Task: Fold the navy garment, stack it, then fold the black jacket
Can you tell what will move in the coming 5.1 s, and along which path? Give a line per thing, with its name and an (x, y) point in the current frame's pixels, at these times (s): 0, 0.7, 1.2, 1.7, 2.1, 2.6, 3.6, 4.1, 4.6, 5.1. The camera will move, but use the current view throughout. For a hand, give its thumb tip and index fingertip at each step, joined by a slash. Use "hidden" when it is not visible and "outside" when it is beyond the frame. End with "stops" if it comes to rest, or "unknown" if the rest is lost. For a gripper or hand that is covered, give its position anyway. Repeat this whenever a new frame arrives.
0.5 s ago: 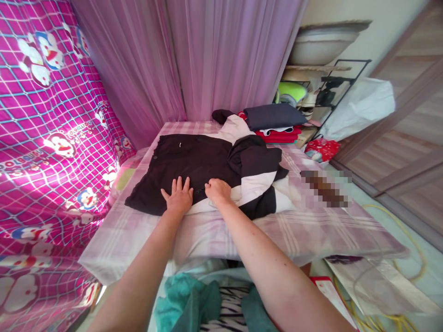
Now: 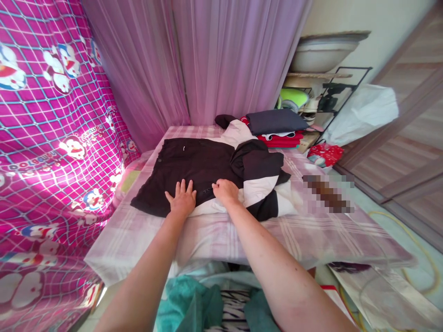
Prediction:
left hand: (194, 190)/(191, 181) (198, 191)/(192, 178) (213, 188)/(211, 191) (207, 183)/(204, 183) (193, 181)/(190, 185) (195, 179)/(196, 181) (188, 168)/(187, 166) (188, 156)/(186, 151) (198, 142)/(195, 142) (212, 144)/(209, 142)
right hand: (214, 184)/(214, 188) (239, 174)/(236, 177) (265, 177)/(274, 169) (266, 178)/(271, 171) (268, 172)/(270, 162) (210, 183)/(209, 173) (220, 166)/(218, 161) stops

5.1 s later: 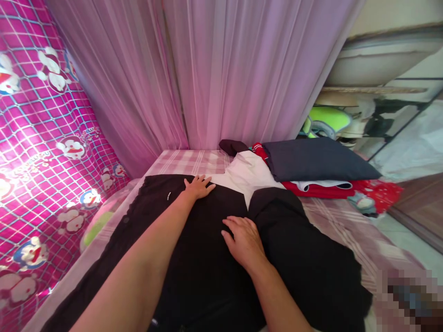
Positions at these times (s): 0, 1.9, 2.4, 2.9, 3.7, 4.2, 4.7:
left hand: (214, 186)/(211, 179) (150, 179)/(150, 179) (152, 175)/(148, 174) (195, 194)/(192, 186) (221, 195)/(221, 186) (204, 220)/(206, 207) (198, 217)/(200, 206)

